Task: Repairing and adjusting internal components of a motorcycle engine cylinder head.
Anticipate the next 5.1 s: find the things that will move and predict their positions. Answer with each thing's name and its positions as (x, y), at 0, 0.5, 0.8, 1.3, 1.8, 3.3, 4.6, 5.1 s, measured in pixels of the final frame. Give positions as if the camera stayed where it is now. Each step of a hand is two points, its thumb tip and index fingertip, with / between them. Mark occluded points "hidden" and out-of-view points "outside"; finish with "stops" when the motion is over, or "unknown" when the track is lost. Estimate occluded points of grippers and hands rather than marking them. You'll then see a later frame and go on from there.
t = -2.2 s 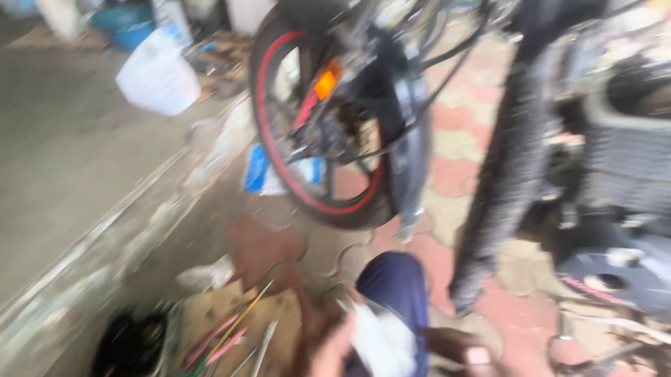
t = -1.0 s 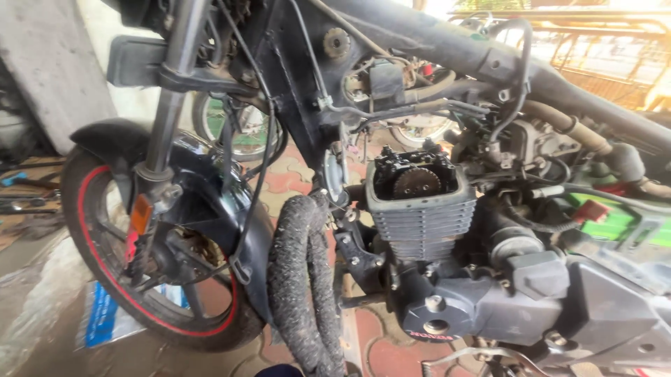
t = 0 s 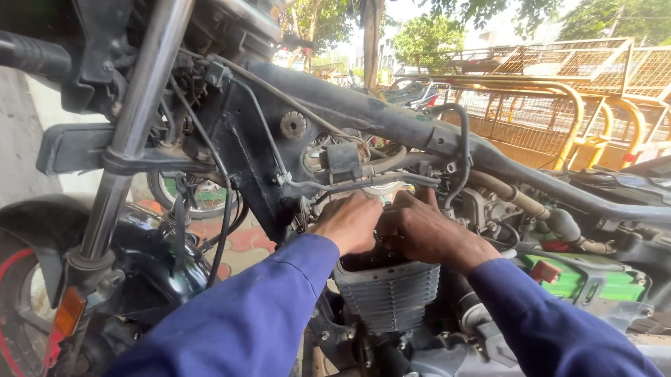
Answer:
left hand: (363, 231)/(365, 222) (364, 242)/(368, 226) (365, 244)/(370, 228) (367, 248)/(371, 233) (373, 263)/(373, 246) (381, 264)/(379, 245) (364, 220)/(369, 210) unknown
right hand: (391, 246)/(381, 240) (387, 248)/(374, 240) (398, 244)/(384, 240) (396, 252)/(384, 244) (399, 252)/(384, 244) (403, 248)/(395, 241) (402, 236)/(401, 230) (381, 246)/(366, 233)

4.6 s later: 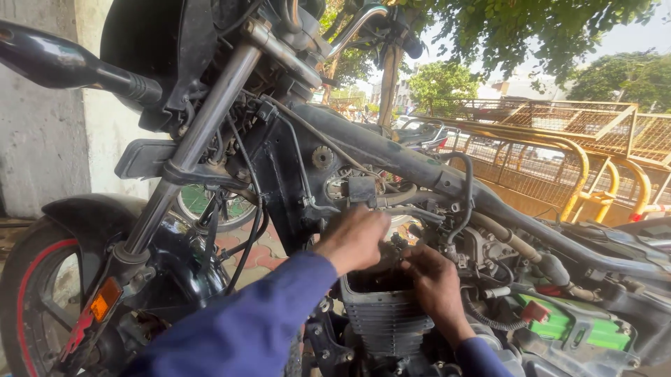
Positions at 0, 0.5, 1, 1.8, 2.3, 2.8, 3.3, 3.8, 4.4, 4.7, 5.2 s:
right hand: (406, 264)/(405, 258) (386, 270)/(374, 257) (371, 269)/(369, 258) (351, 275)/(349, 266) unknown

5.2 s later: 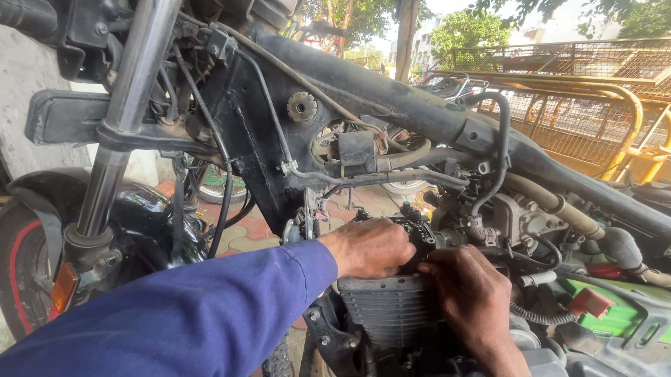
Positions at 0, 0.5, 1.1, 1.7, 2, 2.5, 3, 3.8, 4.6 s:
left hand: (393, 265)/(386, 260) (393, 265)/(386, 259) (373, 247)/(408, 243) (375, 274)/(412, 261) (374, 275)/(410, 265) (380, 273)/(401, 262) (384, 265)/(406, 264) (373, 268)/(406, 267) (373, 271)/(402, 270)

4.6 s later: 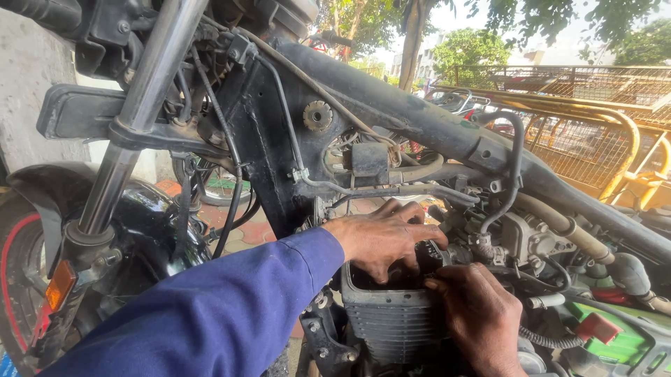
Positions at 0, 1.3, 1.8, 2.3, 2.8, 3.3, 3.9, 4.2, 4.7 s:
left hand: (377, 284)/(407, 284) (369, 262)/(417, 276) (381, 249)/(391, 252) (378, 294)/(391, 294) (311, 247)/(331, 227) (360, 286)/(385, 241) (364, 285)/(361, 288) (360, 283)/(361, 283) (360, 281)/(362, 278)
right hand: (433, 281)/(443, 273) (434, 279)/(445, 272) (434, 280)/(445, 273) (432, 278)/(443, 271) (384, 275)/(388, 267) (392, 281)/(384, 265) (399, 280)/(397, 268) (400, 277)/(399, 273) (395, 281)/(389, 270)

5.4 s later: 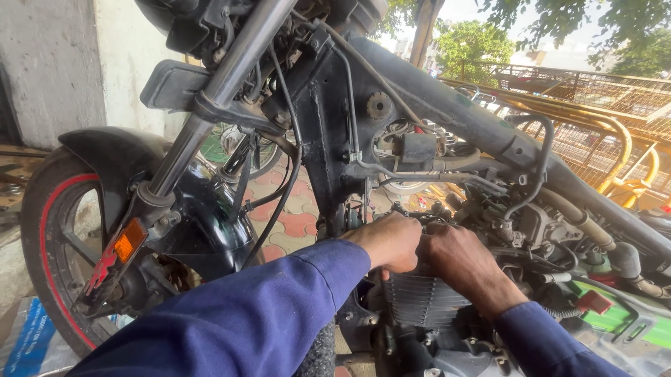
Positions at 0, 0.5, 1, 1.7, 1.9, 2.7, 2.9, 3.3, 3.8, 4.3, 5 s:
left hand: (401, 255)/(397, 254) (401, 254)/(399, 252) (402, 256)/(398, 253) (401, 257)/(396, 259) (399, 256)/(392, 260) (400, 254)/(394, 257) (400, 255)/(393, 258) (408, 244)/(402, 247) (411, 242)/(409, 235) stops
right hand: (426, 260)/(423, 250) (426, 259)/(425, 250) (422, 260)/(422, 249) (447, 248)/(447, 252) (429, 249)/(434, 254) (424, 249)/(428, 251) (438, 248)/(440, 250) (446, 252)/(438, 244) (439, 243)/(442, 242) (442, 241)/(449, 239) (444, 241)/(451, 241)

